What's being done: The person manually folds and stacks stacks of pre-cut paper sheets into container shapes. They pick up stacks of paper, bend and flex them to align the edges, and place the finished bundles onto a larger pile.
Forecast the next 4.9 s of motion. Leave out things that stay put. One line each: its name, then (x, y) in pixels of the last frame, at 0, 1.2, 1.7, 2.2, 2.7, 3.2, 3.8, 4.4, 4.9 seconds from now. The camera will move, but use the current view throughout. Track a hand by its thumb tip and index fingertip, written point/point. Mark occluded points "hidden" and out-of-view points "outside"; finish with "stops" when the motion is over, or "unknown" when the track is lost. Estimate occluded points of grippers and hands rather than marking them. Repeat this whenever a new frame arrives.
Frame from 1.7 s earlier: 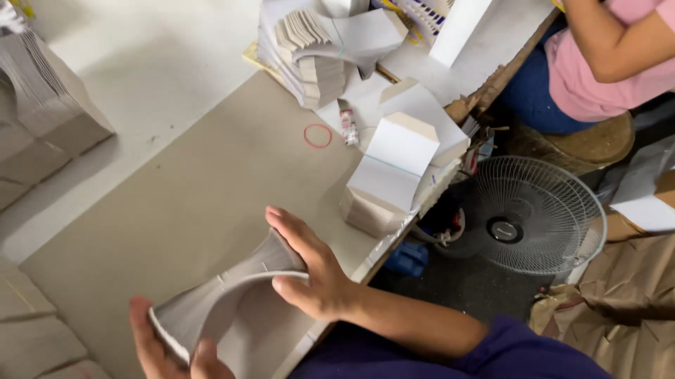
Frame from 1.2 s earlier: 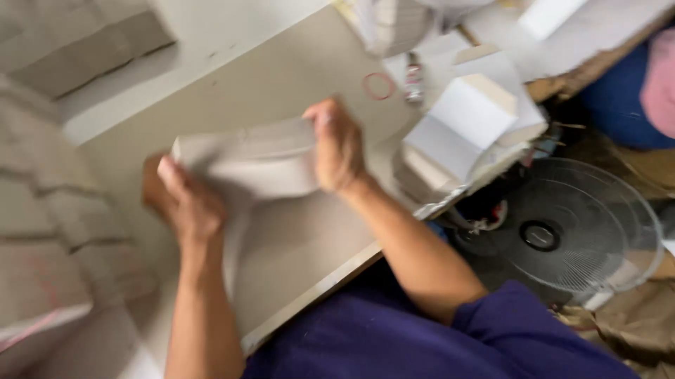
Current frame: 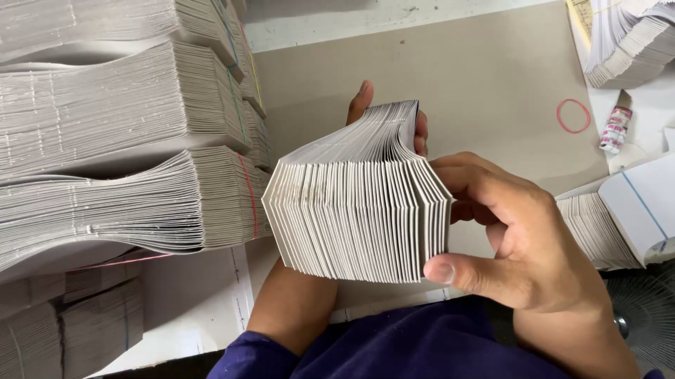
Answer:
stack of white and grey folded paper sheets: (359, 197) (339, 177) (352, 166) (349, 167) (346, 170) (345, 167) (342, 172) stops
left hand: (363, 83)/(415, 127) (353, 78)/(410, 116) (354, 79)/(409, 117) (354, 73)/(408, 116) (352, 78)/(410, 109) (354, 76)/(412, 110) (354, 76)/(414, 116) stops
right hand: (433, 270)/(416, 188) (427, 232)/(430, 147) (415, 252)/(421, 147) (416, 244)/(425, 153) (412, 243)/(431, 137) (407, 242)/(434, 131) (404, 260)/(426, 140) (402, 255)/(422, 141) (397, 249)/(422, 143)

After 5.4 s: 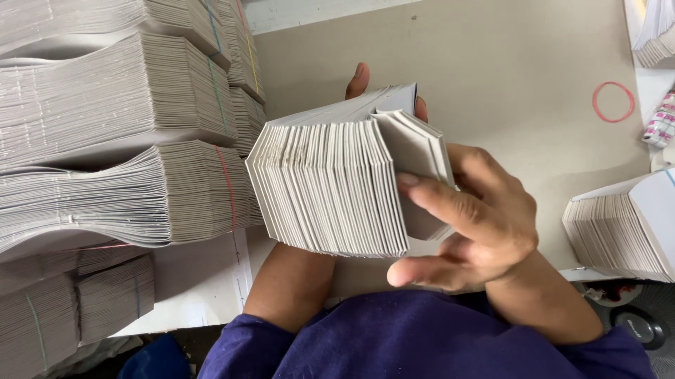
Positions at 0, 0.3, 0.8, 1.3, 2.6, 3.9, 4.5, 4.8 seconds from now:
stack of white and grey folded paper sheets: (343, 171) (346, 169) (368, 169) (359, 166) (391, 159) (396, 153) (406, 159) (399, 155)
left hand: (354, 68)/(411, 122) (355, 68)/(410, 121) (333, 123)/(367, 152) (321, 128)/(356, 157) (314, 125)/(352, 154) (313, 123)/(353, 154) (317, 122)/(356, 152) (317, 123)/(358, 151)
right hand: (396, 257)/(413, 174) (391, 260)/(421, 170) (428, 235)/(430, 168) (407, 253)/(428, 168) (411, 264)/(434, 180) (393, 252)/(427, 186) (368, 282)/(405, 213) (384, 263)/(410, 196)

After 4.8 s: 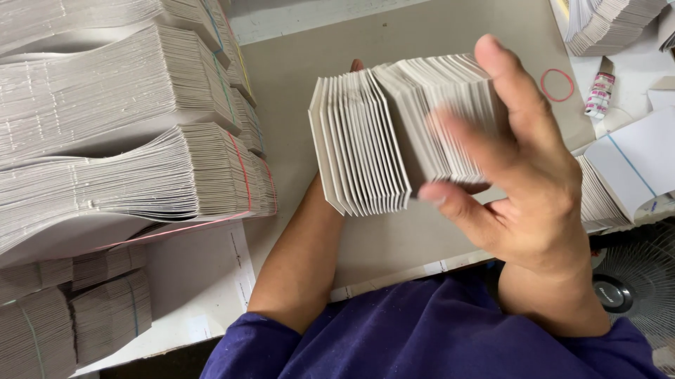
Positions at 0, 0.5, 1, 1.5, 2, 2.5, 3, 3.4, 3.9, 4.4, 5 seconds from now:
stack of white and grey folded paper sheets: (404, 132) (403, 136) (408, 132) (400, 133) (416, 135) (423, 138) (442, 129) (448, 144) (425, 172) (419, 189) (417, 185)
left hand: (315, 128)/(357, 151) (316, 129)/(358, 149) (316, 129)/(359, 149) (315, 128)/(358, 147) (355, 75)/(411, 100) (348, 64)/(411, 83) (340, 69)/(410, 76) (350, 90)/(385, 81) (351, 187)/(316, 128) (353, 218)/(306, 155) (348, 224)/(301, 157)
right hand: (421, 200)/(436, 130) (384, 224)/(412, 148) (398, 221)/(422, 145) (417, 185)/(429, 127) (391, 226)/(415, 155) (410, 220)/(424, 154) (483, 176)/(492, 106) (499, 210)/(524, 152) (491, 222)/(531, 129) (486, 233)/(508, 127) (472, 214)/(512, 117)

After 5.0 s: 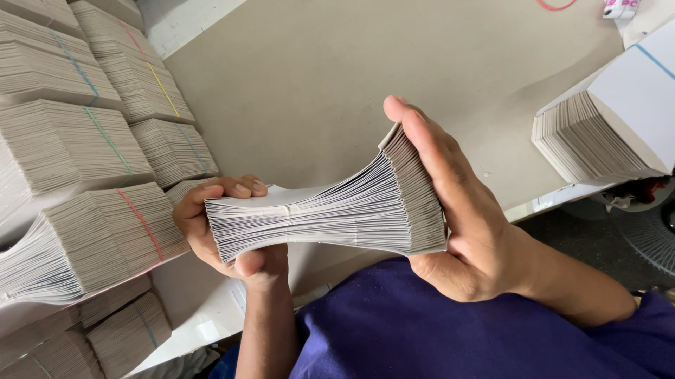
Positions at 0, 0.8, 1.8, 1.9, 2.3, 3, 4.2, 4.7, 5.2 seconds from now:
stack of white and grey folded paper sheets: (329, 213) (345, 178) (351, 182) (339, 182) (313, 200) (324, 216) (318, 210) (332, 196) (359, 200)
red rubber band: (556, 3) (556, 3) outside outside (473, 18) (285, 194) (306, 180) (333, 174) (360, 168)
left hand: (254, 274)/(217, 193) (303, 230)/(236, 185) (309, 250)/(260, 208) (309, 255)/(260, 209) (304, 253)/(227, 209) (303, 278)/(275, 280) (292, 257)/(248, 247) (357, 219)/(311, 170) (358, 218)/(335, 200)
right hand: (404, 233)/(419, 115) (424, 182)/(409, 92) outside outside outside (380, 226)/(320, 135) (393, 199)/(337, 130) (396, 207)/(366, 134) (416, 223)/(400, 143)

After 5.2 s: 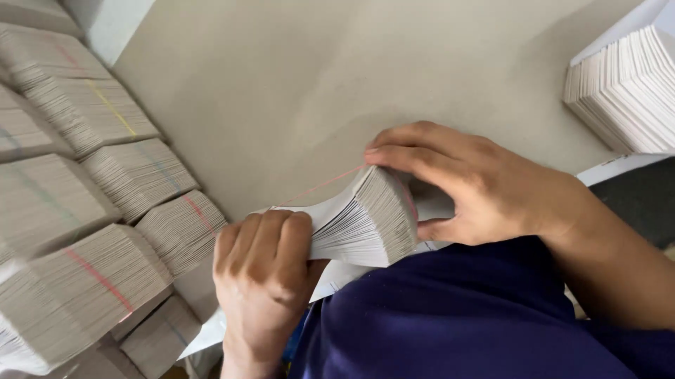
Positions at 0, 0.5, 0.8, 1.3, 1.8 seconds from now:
right hand: (410, 235)/(371, 152) (420, 236)/(383, 155) (419, 231)/(381, 162) (417, 232)/(383, 168) (417, 229)/(384, 171)

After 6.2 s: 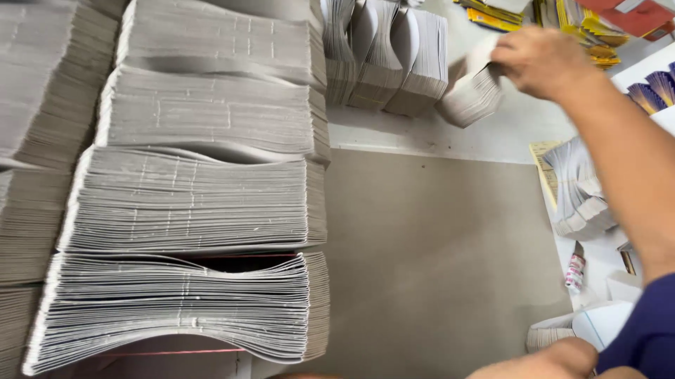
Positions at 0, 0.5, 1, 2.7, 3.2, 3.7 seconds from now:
stack of white and grey folded paper sheets: (475, 82) (495, 61) (466, 58) (453, 69) (462, 65) (462, 65)
right hand: (502, 68)/(502, 62) (505, 43)/(523, 42) (464, 34)/(480, 32) (454, 49)/(464, 25) (422, 23)/(457, 9) (421, 19)/(445, 22)

